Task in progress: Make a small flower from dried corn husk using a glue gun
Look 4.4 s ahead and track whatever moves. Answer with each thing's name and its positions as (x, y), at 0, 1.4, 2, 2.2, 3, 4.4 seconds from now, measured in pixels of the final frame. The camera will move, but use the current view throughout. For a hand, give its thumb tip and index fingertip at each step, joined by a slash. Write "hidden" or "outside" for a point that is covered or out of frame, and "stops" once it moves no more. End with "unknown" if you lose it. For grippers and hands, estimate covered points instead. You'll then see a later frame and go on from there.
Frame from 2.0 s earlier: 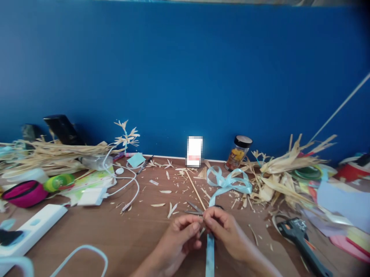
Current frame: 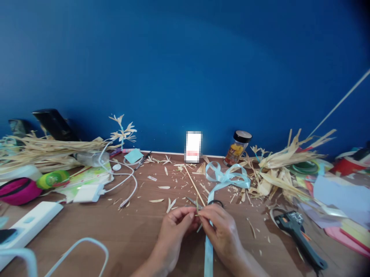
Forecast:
left hand: (194, 213)/(196, 211) (196, 217)/(192, 208) (198, 219)/(201, 222) (196, 217)/(196, 226) (189, 208)/(191, 217) (188, 206)/(188, 215)
right hand: (204, 218)/(197, 218) (201, 222)/(198, 226) (200, 218)/(199, 223) (201, 220)/(201, 226) stops

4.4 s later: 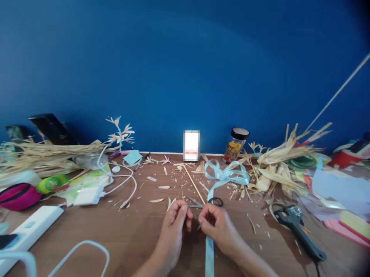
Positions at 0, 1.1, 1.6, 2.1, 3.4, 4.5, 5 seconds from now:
small narrow corn husk strip: (194, 210) (199, 216) stops
left hand: (187, 205)/(187, 213) (200, 217)/(198, 225) (199, 218)/(199, 228) (199, 217)/(199, 232) (200, 217)/(198, 229) (195, 211)/(201, 218) (201, 220)/(200, 224)
right hand: (200, 219)/(203, 224) (201, 210)/(203, 218) (202, 210)/(203, 217) (203, 210)/(204, 217) (204, 209)/(203, 215) (209, 208)/(203, 210) (208, 209)/(204, 212)

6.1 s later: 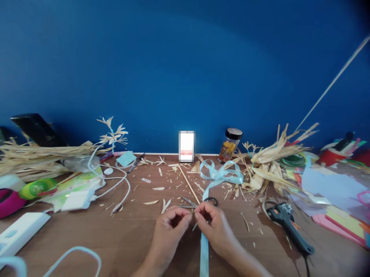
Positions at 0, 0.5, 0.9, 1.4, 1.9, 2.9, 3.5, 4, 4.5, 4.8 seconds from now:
left hand: (191, 215)/(191, 220) (191, 216)/(193, 222) (190, 217)/(191, 222) (186, 215)/(195, 206) (188, 221)/(195, 210) (192, 216)/(194, 226) (195, 223)/(191, 225) (195, 223)/(190, 226) (190, 215)/(189, 222) (191, 215)/(193, 214)

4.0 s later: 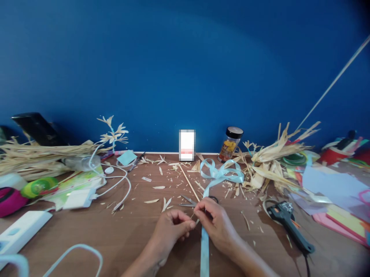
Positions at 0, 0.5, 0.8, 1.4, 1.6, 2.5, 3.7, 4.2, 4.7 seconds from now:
small narrow corn husk strip: (193, 216) (193, 210) (193, 211) (192, 210) (191, 209) (190, 212) (194, 214) (193, 212) (193, 211)
left hand: (196, 221)/(190, 224) (191, 213)/(190, 221) (192, 213)/(194, 212) (190, 211)/(191, 213) (190, 212)/(191, 212) (190, 214)/(190, 219) (195, 218)/(195, 209) (194, 217)/(198, 219) (193, 212)/(195, 222)
right hand: (199, 211)/(197, 217) (200, 209)/(197, 212) (199, 211)/(197, 214) (196, 210)/(194, 215) (195, 211)/(190, 211) (196, 212)/(190, 210) (198, 209)/(197, 215) stops

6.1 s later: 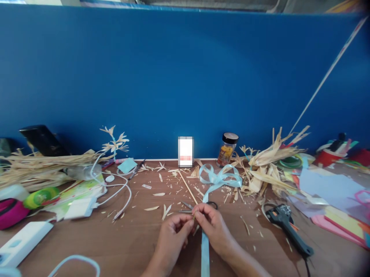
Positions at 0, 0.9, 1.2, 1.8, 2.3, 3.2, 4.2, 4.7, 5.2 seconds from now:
small narrow corn husk strip: (193, 216) (188, 212) (185, 209) (168, 192) (162, 167) hidden (160, 183) (190, 208) (189, 208)
left hand: (194, 219)/(196, 223) (188, 215)/(189, 222) (186, 214)/(186, 217) (170, 200)/(171, 202) (166, 172)/(168, 173) (166, 171)/(168, 173) (177, 185)/(179, 187) (192, 210)/(191, 202) (187, 213)/(193, 211)
right hand: (197, 212)/(195, 217) (204, 207)/(200, 204) (212, 208)/(209, 207) (212, 216)/(208, 214) (218, 214)/(212, 207) (216, 213)/(210, 207) (216, 211)/(211, 205) (195, 210)/(190, 208) (194, 208)/(192, 210)

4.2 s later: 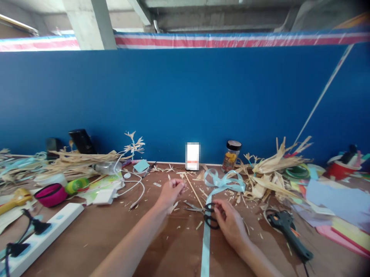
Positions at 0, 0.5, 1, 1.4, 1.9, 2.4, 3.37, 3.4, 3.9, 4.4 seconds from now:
small narrow corn husk strip: (170, 179) (194, 200) (194, 202) (194, 202) (195, 204) hidden hidden hidden hidden hidden
small corn husk petal cluster: (175, 206) (175, 206) (175, 206) (175, 206) (175, 206) (175, 206) (194, 191) (194, 191) (191, 192) (189, 192)
left hand: (184, 182)/(186, 184) (196, 202)/(196, 197) (192, 205)/(197, 205) (194, 205)/(197, 213) (194, 207)/(197, 212) (168, 208)/(169, 214) (198, 197)/(196, 195) (197, 198)/(196, 195) (192, 197)/(191, 196) (190, 197)/(189, 196)
right hand: (218, 208)/(214, 202) (199, 202)/(195, 201) (198, 201)/(196, 204) (197, 203)/(195, 202) (197, 205)/(197, 207) (201, 204)/(200, 206) (207, 198)/(206, 196) (207, 198)/(206, 196) (212, 197)/(209, 197) (206, 196)/(203, 196)

